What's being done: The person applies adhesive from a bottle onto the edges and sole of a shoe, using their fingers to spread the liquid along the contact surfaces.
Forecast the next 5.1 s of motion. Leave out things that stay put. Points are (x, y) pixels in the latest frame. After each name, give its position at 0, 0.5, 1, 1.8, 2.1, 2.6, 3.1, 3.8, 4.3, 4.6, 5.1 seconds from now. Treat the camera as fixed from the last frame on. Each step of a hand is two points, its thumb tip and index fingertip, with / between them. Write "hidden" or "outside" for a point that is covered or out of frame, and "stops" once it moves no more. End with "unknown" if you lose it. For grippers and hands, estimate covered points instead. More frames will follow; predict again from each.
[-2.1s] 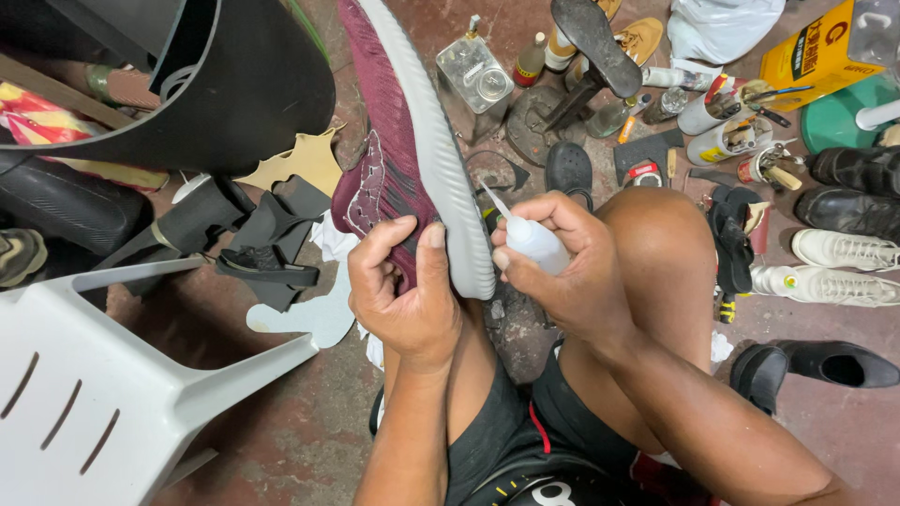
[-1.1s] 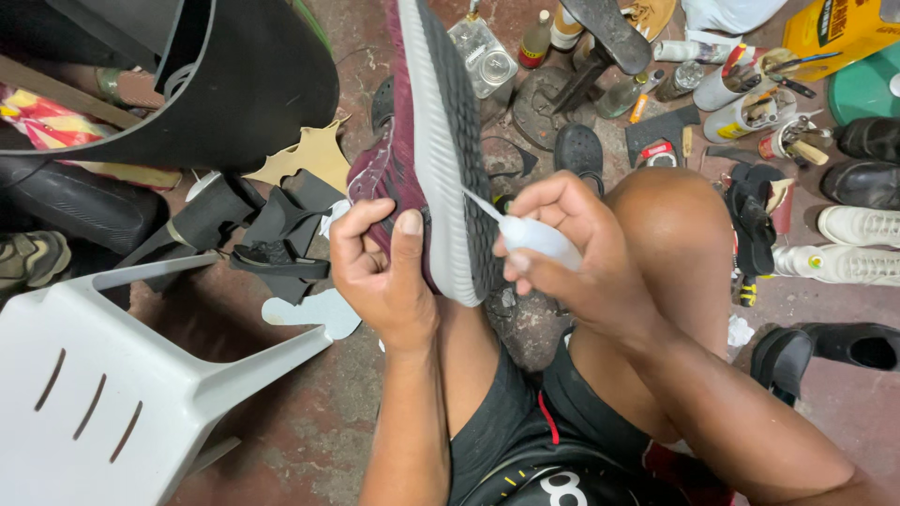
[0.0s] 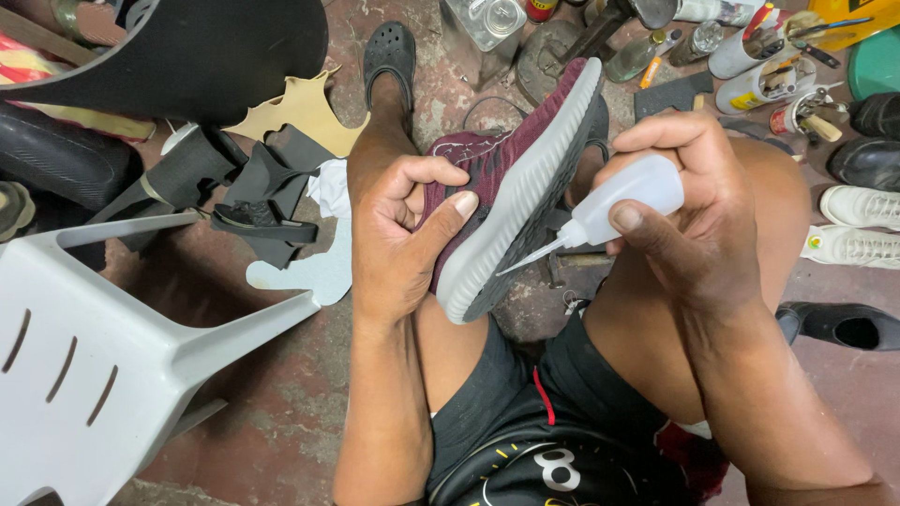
maroon sneaker with gray sole: (512, 188) (516, 191) (515, 190) (474, 118) (447, 120) (444, 126) (442, 127) (441, 122) (437, 121) stops
white squeeze glue bottle with nozzle: (624, 201) (621, 204) (621, 201) (567, 202) (553, 195) (548, 194) (542, 196) (540, 192) (536, 195) stops
left hand: (467, 202)/(457, 177) (472, 204)/(462, 180) (470, 204)/(460, 179) (445, 182)/(413, 161) (429, 182)/(397, 170) (441, 185)/(410, 176) (438, 183)/(413, 177) (429, 184)/(402, 176) (433, 187)/(408, 186) (424, 187)/(399, 184) (422, 184)/(394, 178)
right hand: (616, 211)/(634, 151) (607, 217)/(631, 153) (602, 216)/(633, 153) (531, 225)/(544, 173) (511, 228)/(528, 180) (509, 236)/(519, 186) (499, 236)/(513, 192) (500, 223)/(510, 184) (496, 224)/(509, 186) (494, 223)/(503, 185) (493, 235)/(504, 186)

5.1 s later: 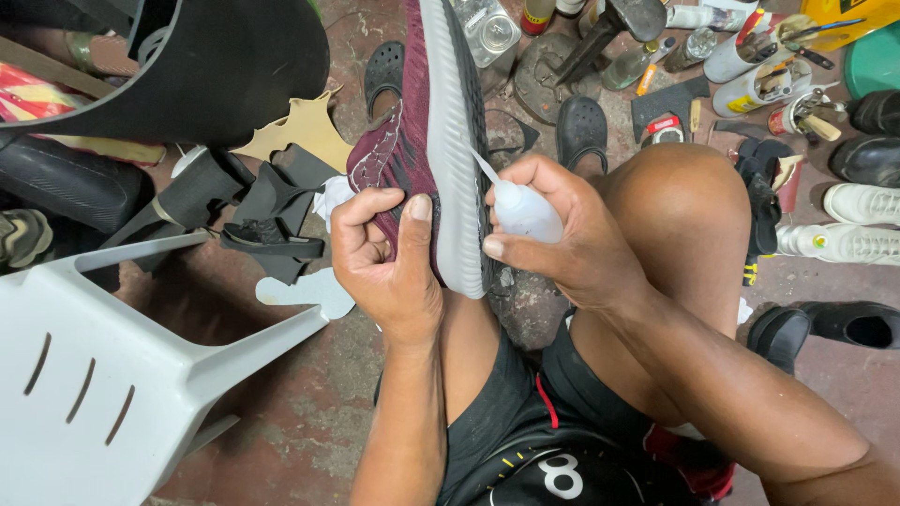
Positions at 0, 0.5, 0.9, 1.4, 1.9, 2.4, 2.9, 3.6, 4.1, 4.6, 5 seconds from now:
maroon sneaker with gray sole: (429, 141) (432, 143) (435, 150) (416, 139) (423, 137) (423, 136) (450, 150) (463, 164) (456, 282) (457, 305) (463, 307)
white squeeze glue bottle with nozzle: (525, 211) (525, 217) (528, 212) (527, 219) (527, 216) (524, 216) (553, 199) (546, 206) (621, 234) (617, 246) (609, 248)
left hand: (419, 204)/(392, 198) (430, 208)/(407, 208) (412, 203)/(395, 200) (428, 210)/(405, 212) (433, 211)/(405, 208) (431, 210)/(401, 207) (416, 223)/(388, 213) (427, 237)/(401, 227) (374, 282)/(371, 253) (389, 307)/(390, 278) (402, 305)/(402, 278)
right hand: (489, 251)/(499, 202) (492, 253)/(499, 208) (501, 241)/(501, 206) (495, 247)/(503, 210) (495, 247)/(500, 213) (495, 246)/(499, 214) (507, 220)/(514, 197) (501, 241)/(515, 204) (608, 264)/(592, 226) (611, 280)/(623, 217) (607, 282)/(617, 203)

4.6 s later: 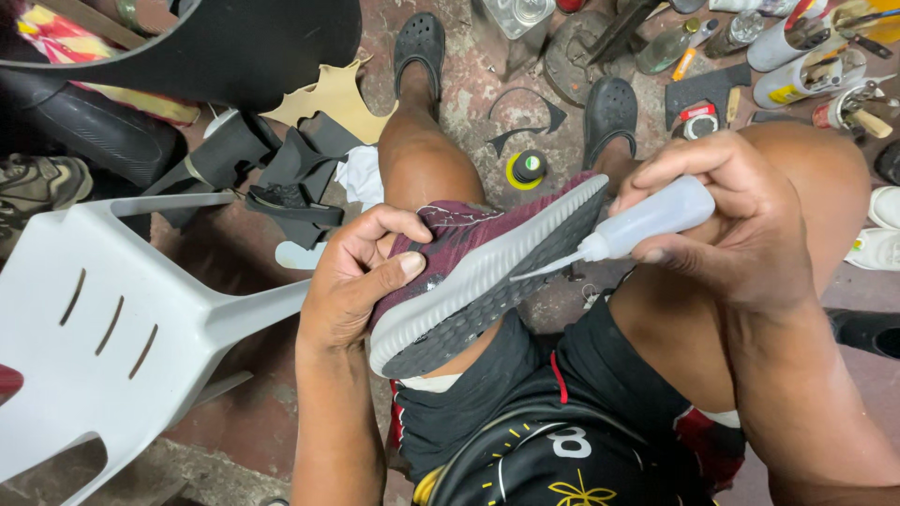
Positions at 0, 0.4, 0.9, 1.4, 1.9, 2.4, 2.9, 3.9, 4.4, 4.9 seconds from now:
maroon sneaker with gray sole: (481, 273) (487, 274) (483, 274) (484, 277) (488, 279) (486, 279) (484, 281) (503, 259) (520, 181) (515, 176)
white squeeze glue bottle with nozzle: (647, 219) (638, 220) (622, 228) (615, 233) (632, 226) (650, 215) (666, 203) (802, 156) (611, 185) (600, 188)
left hand: (415, 269)/(417, 242) (428, 266)/(429, 242) (434, 269)/(437, 244) (435, 271)/(438, 247) (435, 271)/(435, 248) (429, 274)/(430, 252) (420, 278)/(419, 255) (431, 274)/(423, 246) (494, 240)/(468, 186) (504, 258)/(475, 201)
right hand: (638, 253)/(655, 190) (634, 253)/(650, 176) (617, 259)/(631, 186) (610, 265)/(619, 183) (621, 259)/(645, 173) (636, 244)/(664, 158) (647, 232)/(679, 146) (795, 185)/(803, 139) (564, 205)/(577, 172) (552, 207)/(565, 185)

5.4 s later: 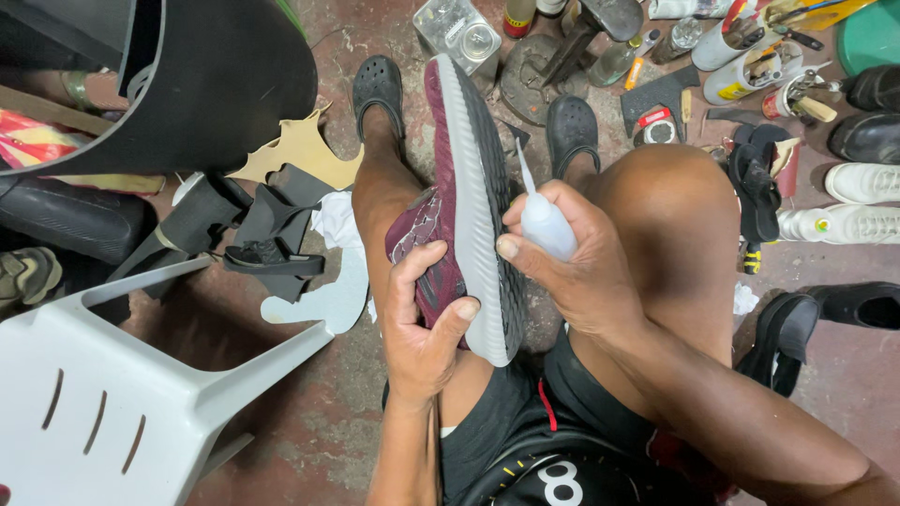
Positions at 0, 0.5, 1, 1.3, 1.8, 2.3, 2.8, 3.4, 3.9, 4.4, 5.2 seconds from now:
maroon sneaker with gray sole: (464, 216) (450, 213) (442, 210) (443, 217) (456, 232) (464, 243) (456, 268) (457, 275) (460, 279) (478, 272) (472, 252)
white squeeze glue bottle with nozzle: (546, 225) (532, 225) (527, 221) (523, 234) (528, 227) (538, 219) (520, 243) (510, 249) (518, 252) (534, 256) (531, 247)
left hand: (477, 302)/(438, 252) (456, 295)/(413, 243) (448, 298)/(406, 241) (444, 304)/(405, 242) (451, 313)/(418, 250) (446, 329)/(413, 257) (461, 354)/(414, 282) (386, 206)/(381, 180) (385, 222)/(383, 183) (436, 192)/(438, 151) (411, 199)/(468, 177)
right hand: (500, 246)/(515, 226) (494, 264)/(498, 220) (483, 266)/(489, 221) (476, 288)/(490, 234) (479, 259)/(496, 231) (490, 246)/(508, 223) (479, 279)/(490, 244) (470, 294)/(478, 260) (476, 287)/(483, 267) (490, 289)/(496, 273) (483, 269)/(497, 255)

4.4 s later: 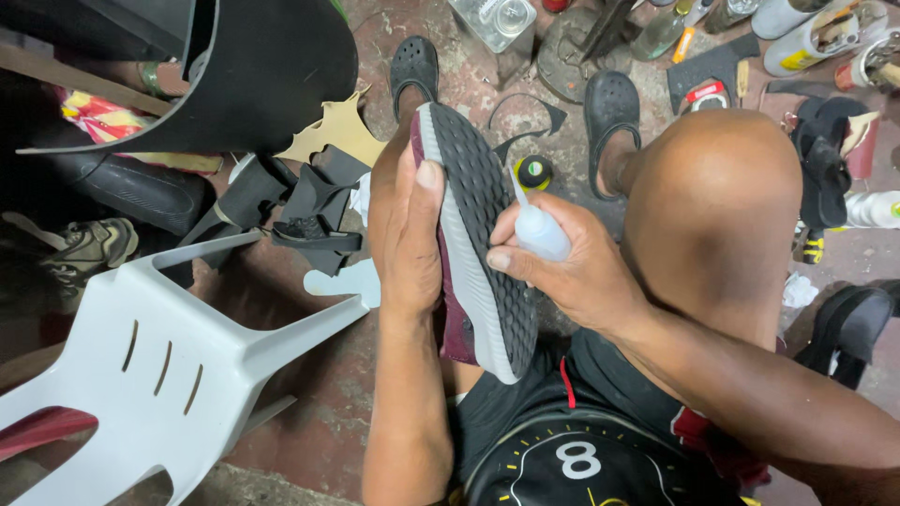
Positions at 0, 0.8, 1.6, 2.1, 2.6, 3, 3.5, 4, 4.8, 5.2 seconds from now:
maroon sneaker with gray sole: (478, 245) (480, 228) (487, 238) (481, 229) (481, 240) (486, 235) (483, 235) (489, 239) (486, 233) (479, 224)
white squeeze glue bottle with nozzle: (540, 232) (538, 224) (531, 215) (526, 213) (530, 220) (534, 222) (530, 226) (532, 229) (534, 239) (553, 238)
left hand: (432, 164)/(443, 127) (420, 176)/(478, 155) (424, 175)/(472, 161) (415, 171)/(451, 150) (413, 185)/(441, 155) (432, 189)/(452, 153) (442, 189)/(440, 145) (439, 195)/(451, 152) (455, 217)/(440, 144) (428, 214)/(442, 148)
right hand: (495, 263)/(502, 248) (490, 245)/(505, 231) (490, 259)/(497, 227) (490, 270)/(493, 226) (490, 240)/(498, 226) (498, 238)/(501, 220) (506, 241)/(513, 220) (504, 245)/(509, 230) (507, 254)/(515, 240) (528, 256)/(536, 218)

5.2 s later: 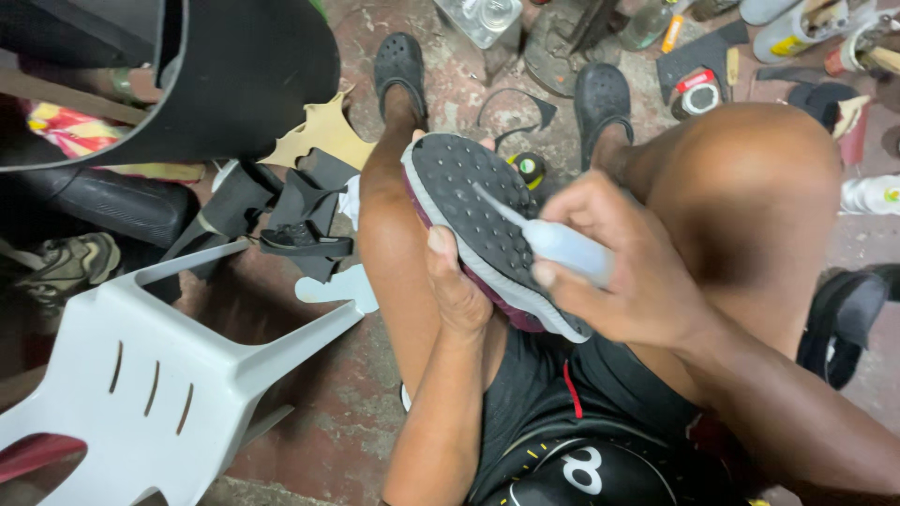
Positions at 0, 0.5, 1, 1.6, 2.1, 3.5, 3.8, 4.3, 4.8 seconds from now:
maroon sneaker with gray sole: (489, 236) (487, 227) (489, 230) (489, 233) (489, 231) (487, 243) (497, 251) (501, 251) (511, 268)
white squeeze glue bottle with nozzle: (568, 250) (624, 251) (624, 263) (618, 266) (620, 266) (544, 249) (529, 228) (529, 208) (533, 224)
left hand: (435, 229)/(447, 155) (435, 258)/(369, 162) (441, 261)/(381, 168) (446, 262)/(386, 168) (448, 258)/(389, 165) (413, 223)/(417, 141) (419, 203)/(473, 164) (452, 214)/(457, 165) (422, 188)/(489, 172)
right hand: (542, 269)/(550, 229) (610, 270)/(624, 225) (605, 276)/(620, 231) (597, 280)/(618, 230) (596, 277)/(621, 230) (501, 270)/(518, 225) (487, 259)/(497, 217) (479, 231)/(501, 198) (497, 266)/(498, 213)

